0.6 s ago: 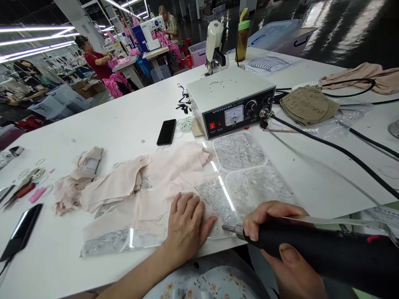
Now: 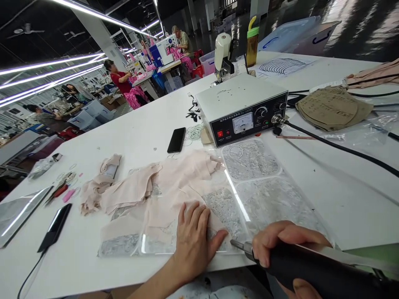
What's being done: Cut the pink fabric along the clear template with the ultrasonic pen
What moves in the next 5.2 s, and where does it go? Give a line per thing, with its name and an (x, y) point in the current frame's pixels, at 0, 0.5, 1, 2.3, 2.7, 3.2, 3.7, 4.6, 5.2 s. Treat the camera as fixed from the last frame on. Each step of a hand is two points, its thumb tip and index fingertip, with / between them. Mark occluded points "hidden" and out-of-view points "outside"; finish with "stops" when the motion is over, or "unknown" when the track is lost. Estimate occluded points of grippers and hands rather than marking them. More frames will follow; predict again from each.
black ultrasonic cutting pen: (327, 275) (318, 274) (315, 265) (284, 237) (285, 236) (285, 231) (279, 230) (270, 222) (265, 220)
sheer pink fabric strip: (161, 218) (161, 216) (160, 215) (156, 216) stops
left hand: (222, 227)/(212, 212) (221, 229)/(212, 222) (222, 229)/(211, 223) (224, 232)/(212, 224) (223, 230)/(212, 223) stops
right hand: (291, 266)/(290, 244) (297, 268)/(286, 240) (298, 260)/(289, 234) (262, 231)/(255, 216) (256, 228)/(252, 217) (249, 222)/(246, 211) (243, 218)/(241, 210) (234, 209)/(234, 202) (234, 207)/(235, 201)

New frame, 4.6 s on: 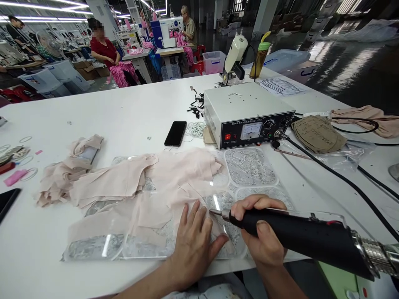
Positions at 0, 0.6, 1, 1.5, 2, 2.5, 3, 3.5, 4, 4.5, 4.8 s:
black ultrasonic cutting pen: (304, 236) (296, 233) (359, 298) (343, 256) outside outside outside outside outside outside outside
sheer pink fabric strip: (147, 214) (146, 215) (143, 220) (146, 210) (149, 209) (151, 203) (164, 199) (163, 197) (162, 195) (166, 194) (166, 194)
left hand: (222, 232)/(213, 223) (222, 234)/(213, 223) (192, 213)/(202, 208) (198, 202)/(194, 209) (198, 231)/(202, 227) (210, 225)/(213, 224) (211, 237)/(219, 242) (210, 228)/(218, 233) (211, 229)/(219, 232) (216, 226)/(217, 232) (217, 227)/(215, 231)
right hand: (259, 218)/(258, 211) (257, 216)/(259, 209) (306, 269)/(295, 253) (291, 231)/(293, 220) (324, 266)/(315, 247) (315, 260)/(310, 243) (341, 292)/(331, 268) (332, 294)/(323, 269) outside/(328, 276) outside/(336, 286) outside/(330, 283)

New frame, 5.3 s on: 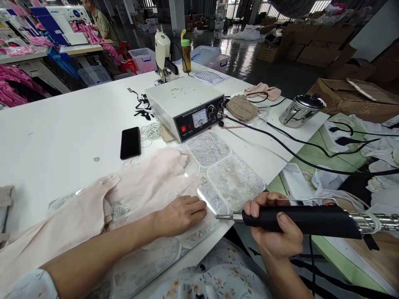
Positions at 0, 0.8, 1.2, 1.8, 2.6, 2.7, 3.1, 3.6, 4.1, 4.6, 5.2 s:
black ultrasonic cutting pen: (307, 220) (309, 224) (314, 226) (315, 226) (303, 231) (300, 231) (302, 232) (304, 231) (309, 231) (309, 230) (301, 229)
sheer pink fabric strip: (142, 211) (142, 208) (144, 205) (146, 203) (138, 212) stops
left hand: (202, 213)/(203, 215) (205, 218)/(209, 216) (204, 219)/(209, 218) (203, 217)/(212, 216) (201, 220)/(208, 220) stops
right hand: (279, 213)/(272, 201) (282, 215)/(275, 202) (283, 215)/(275, 201) (283, 216)/(276, 203) (285, 219)/(274, 205) (284, 219)/(273, 206) (282, 219)/(273, 206) (281, 219)/(273, 205) (282, 219)/(272, 205) (284, 221)/(275, 206) (280, 221)/(271, 206)

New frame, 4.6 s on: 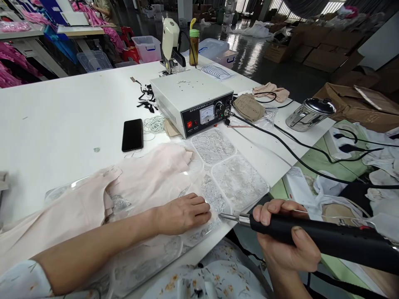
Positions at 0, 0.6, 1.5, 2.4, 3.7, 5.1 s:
black ultrasonic cutting pen: (324, 238) (315, 235) (315, 237) (318, 240) (303, 230) (303, 223)
left hand: (206, 218)/(209, 218) (205, 218)/(209, 218) (204, 217)/(209, 218) (203, 215)/(212, 213) (202, 215)/(210, 210) (199, 211)/(208, 206)
right hand: (297, 226)/(287, 210) (292, 226)/(282, 210) (288, 228)/(279, 218) (286, 227)/(278, 215) (275, 221)/(270, 217) (272, 213)/(266, 203)

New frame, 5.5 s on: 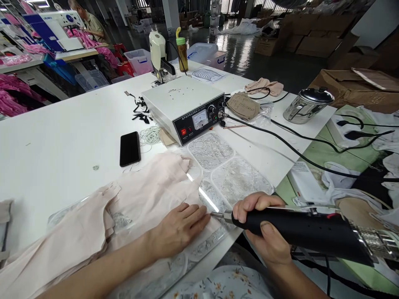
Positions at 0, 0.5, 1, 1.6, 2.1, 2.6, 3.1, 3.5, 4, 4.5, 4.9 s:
black ultrasonic cutting pen: (300, 231) (302, 229) (300, 225) (293, 220) (281, 216) (291, 222) (294, 231) (295, 231) (295, 227) (289, 223) (292, 226)
sheer pink fabric strip: (142, 224) (141, 229) (140, 229) (139, 229) (139, 228) (140, 232) (132, 254) (132, 253) (133, 249) (131, 245) (132, 244)
left hand: (200, 223)/(210, 217) (200, 226)/(210, 217) (199, 226)/(207, 218) (199, 224)/(207, 218) (198, 225)/(206, 217) (200, 230)/(206, 221) (201, 242)/(206, 235) (199, 236)/(206, 226) (200, 234)/(206, 224) (202, 235)/(206, 224) (197, 234)/(205, 221)
right hand: (265, 220)/(260, 211) (268, 219)/(262, 210) (267, 217)/(261, 208) (260, 212)/(255, 204) (250, 209)/(247, 201) (256, 214)/(251, 208) (264, 226)/(258, 218) (266, 226)/(260, 217) (260, 219)/(256, 210) (252, 215)/(248, 209) (255, 219)/(251, 212)

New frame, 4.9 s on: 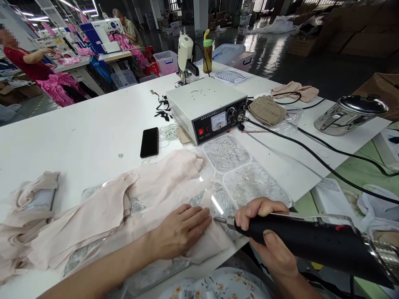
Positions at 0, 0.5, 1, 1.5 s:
sheer pink fabric strip: (145, 225) (145, 219) (145, 215) (144, 214)
right hand: (266, 226)/(262, 218) (267, 228)/(263, 219) (270, 235)/(265, 225) (272, 239)/(267, 228)

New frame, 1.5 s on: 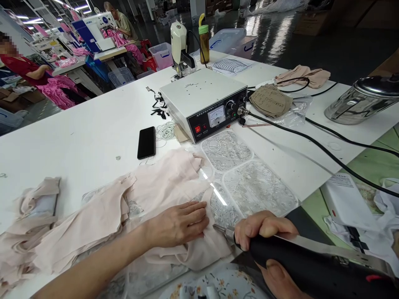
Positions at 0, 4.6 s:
sheer pink fabric strip: (140, 220) (147, 229)
left hand: (204, 235)/(209, 223) (210, 220)/(205, 223)

